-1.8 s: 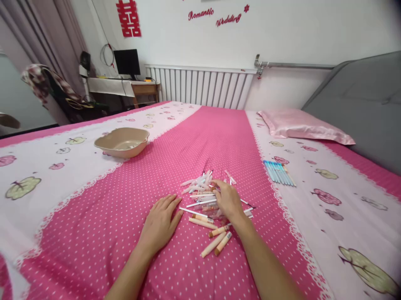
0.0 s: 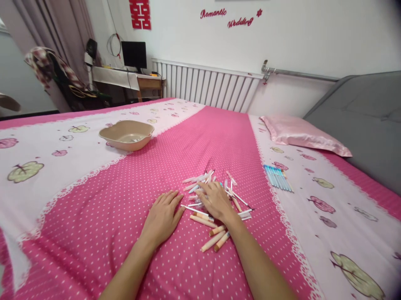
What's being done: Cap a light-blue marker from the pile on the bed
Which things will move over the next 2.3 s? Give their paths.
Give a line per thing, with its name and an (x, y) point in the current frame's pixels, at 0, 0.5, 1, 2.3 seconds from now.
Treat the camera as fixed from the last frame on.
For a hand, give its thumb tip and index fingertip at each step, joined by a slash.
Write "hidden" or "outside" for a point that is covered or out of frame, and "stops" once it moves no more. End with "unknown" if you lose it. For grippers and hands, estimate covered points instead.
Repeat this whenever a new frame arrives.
light-blue marker tip section: hidden hidden (172, 195) (185, 202)
left hand: (183, 206)/(183, 195) (183, 203)/(181, 190) (171, 199)/(175, 193) (185, 208)/(187, 202)
right hand: (198, 191)/(198, 184) (197, 187)/(194, 181) (179, 205)/(173, 192) (213, 181)/(228, 159)

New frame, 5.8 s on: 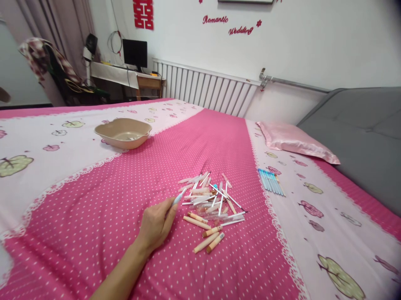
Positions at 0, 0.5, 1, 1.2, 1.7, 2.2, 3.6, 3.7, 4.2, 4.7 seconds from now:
peach-colored marker: (231, 206) (231, 206) (231, 206) (231, 206) hidden hidden (226, 192) (226, 193) hidden hidden

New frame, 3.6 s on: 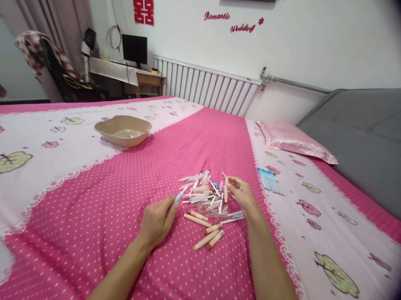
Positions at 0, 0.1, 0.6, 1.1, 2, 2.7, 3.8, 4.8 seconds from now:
light-blue marker barrel: hidden hidden hidden (199, 197) (195, 197) (196, 188) (192, 190) (190, 190)
right hand: (227, 183)/(225, 178) (227, 185)/(224, 179) (204, 198)/(199, 190) (219, 196)/(212, 198) (199, 196)/(193, 195) (201, 188)/(194, 187) (194, 193)/(193, 174) (183, 197)/(186, 185)

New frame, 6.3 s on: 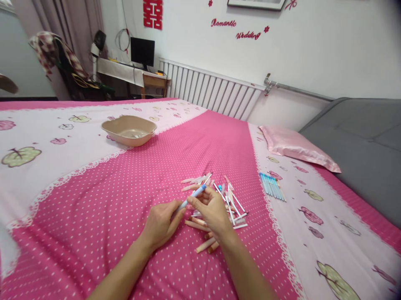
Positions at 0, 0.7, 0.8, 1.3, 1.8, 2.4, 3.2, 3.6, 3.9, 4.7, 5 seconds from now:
light-blue marker barrel: (196, 193) (193, 194) (193, 194) (194, 193) (192, 192) (191, 193) (192, 193) (192, 195) (190, 196) stops
right hand: (188, 196)/(191, 189) (189, 199)/(190, 184) (188, 199)/(189, 184) (185, 203)/(193, 179) (186, 199)/(190, 184) (188, 198)/(191, 181) (185, 199)/(188, 186) (185, 200)/(188, 188) (184, 201)/(187, 190) (188, 200)/(189, 199) (185, 205)/(188, 195)

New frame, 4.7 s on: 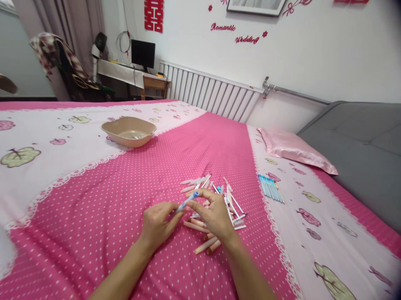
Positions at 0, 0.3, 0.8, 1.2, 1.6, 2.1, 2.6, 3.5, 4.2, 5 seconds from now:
light-blue marker tip section: (179, 210) (179, 209) (178, 208) (178, 207) (178, 206) (178, 206) (179, 206) (181, 209) (181, 208) (172, 200)
light-blue marker barrel: (189, 201) (189, 199) (187, 199) (186, 197) (186, 195) (186, 196) (188, 196) (192, 200) (189, 198) (174, 187)
small bright-blue marker cap: (219, 189) (219, 189) (219, 189) (219, 189) (219, 189) (221, 192) (217, 181) (202, 189) (198, 189) (173, 172)
left hand: (184, 212)/(180, 212) (183, 211)/(179, 212) (180, 210)/(180, 209) (182, 210)/(178, 212) (183, 210)/(180, 208) (183, 209)/(180, 208) (183, 210)/(180, 208) (183, 212)/(181, 211) (184, 212)/(181, 211) (174, 205)/(177, 203)
right hand: (187, 201)/(188, 200) (184, 206)/(187, 196) (181, 207)/(179, 204) (190, 201)/(188, 187) (222, 191)/(217, 183) (222, 194)/(216, 185) (218, 184)/(218, 175) (207, 192)/(203, 182) (204, 196)/(202, 181) (173, 224)/(170, 216)

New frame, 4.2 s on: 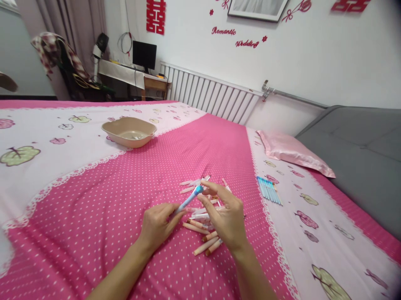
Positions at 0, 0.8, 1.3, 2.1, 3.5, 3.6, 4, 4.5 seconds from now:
light-blue marker tip section: (180, 208) (172, 201) (187, 197) hidden hidden hidden hidden hidden
light-blue marker barrel: (189, 199) (174, 188) (190, 178) (290, 187) (279, 191) stops
small bright-blue marker cap: (199, 189) (174, 173) (199, 154) (299, 171) (277, 179) stops
left hand: (183, 213)/(180, 211) (174, 206)/(176, 203) (176, 204)/(177, 195) (177, 202)/(177, 197) unknown
right hand: (204, 197)/(202, 182) (173, 224)/(169, 217) (183, 201)/(185, 200) (285, 203)/(284, 199) (287, 202)/(285, 199) (287, 201)/(286, 199) (286, 201)/(285, 199) (289, 205)/(294, 207)

